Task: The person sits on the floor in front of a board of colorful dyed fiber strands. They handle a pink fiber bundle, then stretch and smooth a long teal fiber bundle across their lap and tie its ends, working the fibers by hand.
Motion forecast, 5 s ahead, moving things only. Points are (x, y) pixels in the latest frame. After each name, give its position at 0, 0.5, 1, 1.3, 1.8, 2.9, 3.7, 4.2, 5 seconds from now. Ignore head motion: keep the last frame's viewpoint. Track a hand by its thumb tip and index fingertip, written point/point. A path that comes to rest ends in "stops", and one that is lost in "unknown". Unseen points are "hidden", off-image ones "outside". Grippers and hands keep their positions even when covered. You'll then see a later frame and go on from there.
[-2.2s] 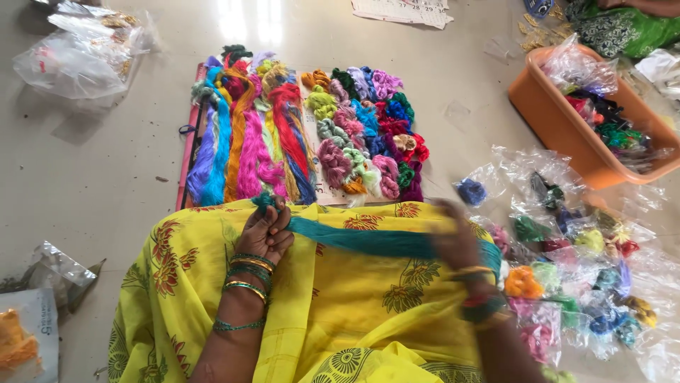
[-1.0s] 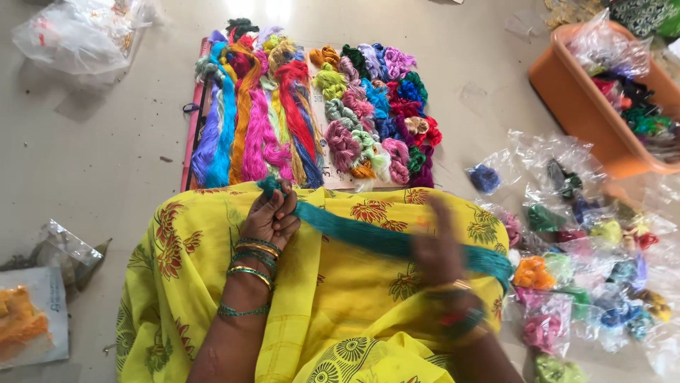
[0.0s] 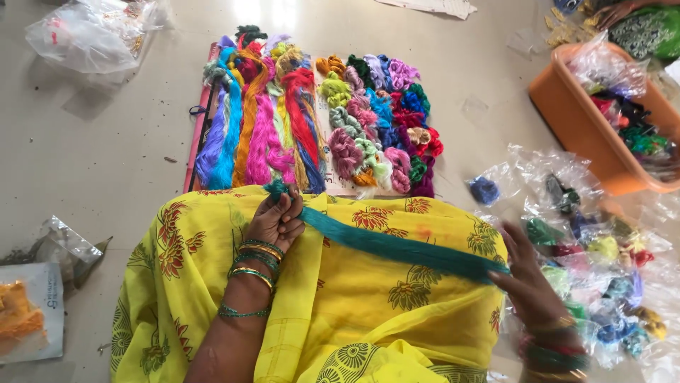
right hand: (492, 276)/(503, 221) (322, 246)/(310, 209) (519, 290)/(523, 271) (475, 265)/(484, 235) (347, 238)/(330, 218) (301, 243)/(294, 197) (504, 280)/(509, 252) (311, 236)/(300, 203) (523, 285)/(524, 251)

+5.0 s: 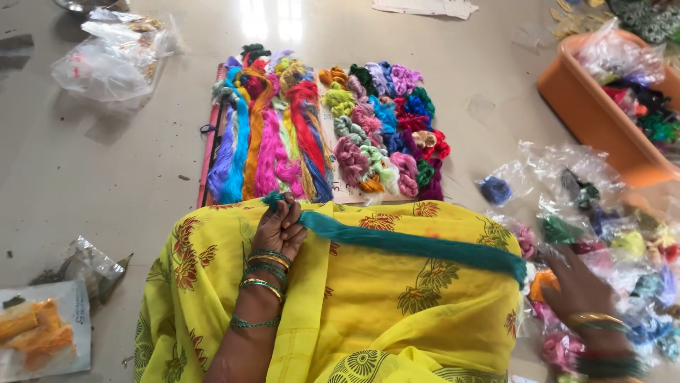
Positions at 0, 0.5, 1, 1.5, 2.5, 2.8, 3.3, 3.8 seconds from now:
long teal fiber bundle: (402, 244) (407, 243) (407, 241) (429, 246) (413, 249) (404, 248) (395, 226) (407, 239)
right hand: (542, 284)/(541, 250) (325, 237)/(315, 208) (550, 282)/(538, 265) (377, 233)/(383, 195) (547, 274)/(564, 248) (406, 213)/(407, 193) (431, 238)/(422, 222) (532, 240)/(537, 220)

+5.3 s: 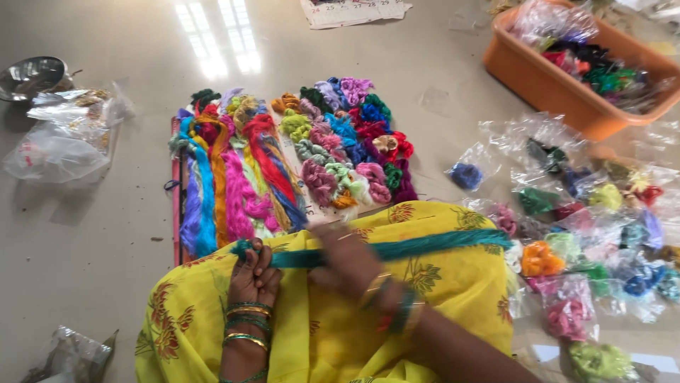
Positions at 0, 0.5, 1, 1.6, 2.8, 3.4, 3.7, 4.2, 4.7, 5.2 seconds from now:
long teal fiber bundle: (385, 251) (365, 231) (377, 250) (353, 247) (366, 261) (397, 240) (373, 256) (360, 269) (349, 257) (344, 266)
left hand: (246, 250)/(257, 249) (232, 248)/(244, 248) (255, 256)/(262, 255) (216, 268)/(230, 261) (257, 263)/(264, 261) (328, 269)/(331, 266) (283, 273)/(287, 270) (239, 262)/(245, 258) (244, 264)/(252, 260) (208, 254)/(221, 252)
right hand: (317, 267)/(312, 225) (456, 219)/(441, 206) (532, 264)/(531, 238) (406, 233)/(387, 213) (480, 256)/(465, 245) (329, 290)/(316, 234) (409, 264)/(395, 243) (520, 259)/(531, 254) (370, 267)/(348, 249) (548, 311)/(560, 302)

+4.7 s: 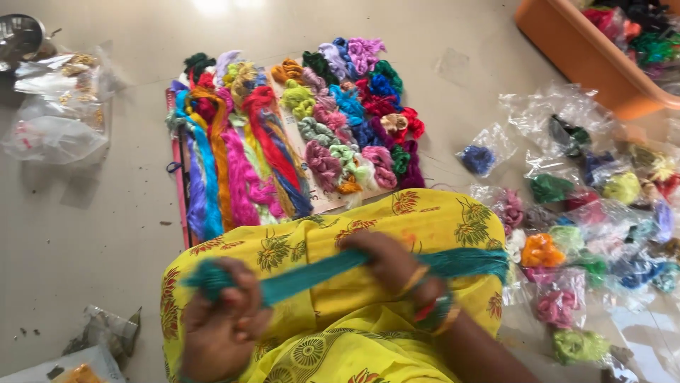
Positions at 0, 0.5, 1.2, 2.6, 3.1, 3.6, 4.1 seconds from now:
long teal fiber bundle: (342, 263) (336, 284) (303, 265) (364, 271) (372, 265) (367, 270) (382, 274)
left hand: (228, 291)/(238, 283) (187, 287)/(202, 280) (135, 295)/(153, 286) (245, 269)/(256, 266) (238, 272)/(250, 268) stops
right hand: (366, 262)/(343, 245) (545, 287)/(559, 277) (421, 254)/(401, 238) (499, 274)/(495, 250) (321, 276)/(298, 260) (495, 250)/(480, 230) (292, 291)/(282, 258)

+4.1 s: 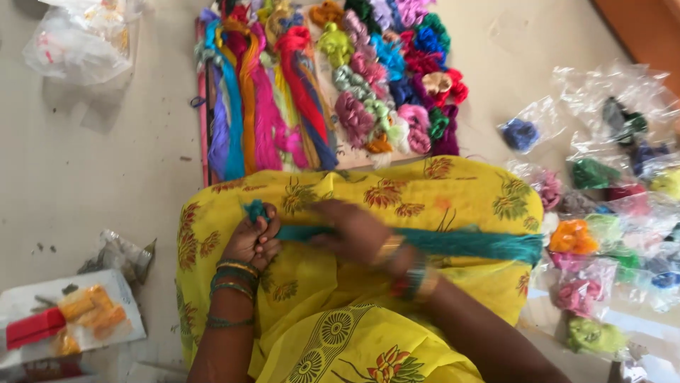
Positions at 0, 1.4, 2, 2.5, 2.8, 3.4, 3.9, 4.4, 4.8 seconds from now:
long teal fiber bundle: (409, 240) (386, 237) (380, 239) (384, 233) (367, 219) (372, 241) stops
left hand: (258, 220)/(268, 217) (224, 221)/(239, 218) (224, 221)/(238, 218) (225, 217)/(241, 213) (217, 219)/(232, 216) stops
right hand: (314, 243)/(308, 207) (323, 237)/(299, 220) (557, 255)/(558, 215) (290, 237)/(265, 219) (455, 217)/(449, 194) (452, 246)/(447, 229) (554, 256)/(557, 239) (393, 232)/(384, 223) (571, 263)/(569, 248)

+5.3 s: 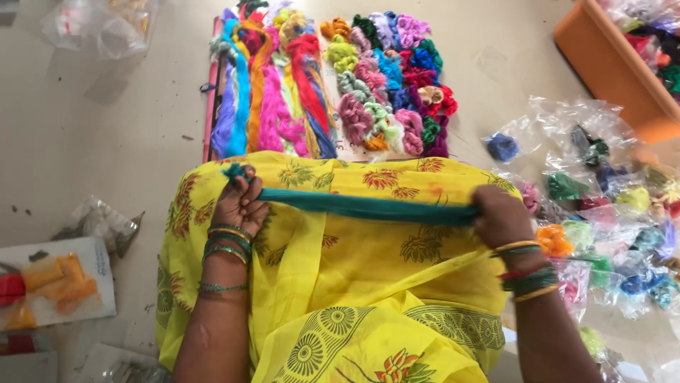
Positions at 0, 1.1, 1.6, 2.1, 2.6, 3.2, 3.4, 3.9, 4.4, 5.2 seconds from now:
long teal fiber bundle: (377, 209) (394, 202) (376, 215) (383, 212) (384, 205) (393, 213) (388, 209) (378, 208) (406, 210) (381, 207)
right hand: (471, 216)/(474, 203) (344, 193)/(329, 175) (529, 254)/(529, 234) (276, 207)/(257, 174) (527, 217)/(519, 213) (284, 212)/(273, 168) (309, 202)/(295, 186) (516, 224)/(508, 224) (338, 190)/(332, 154) (530, 228)/(529, 217)

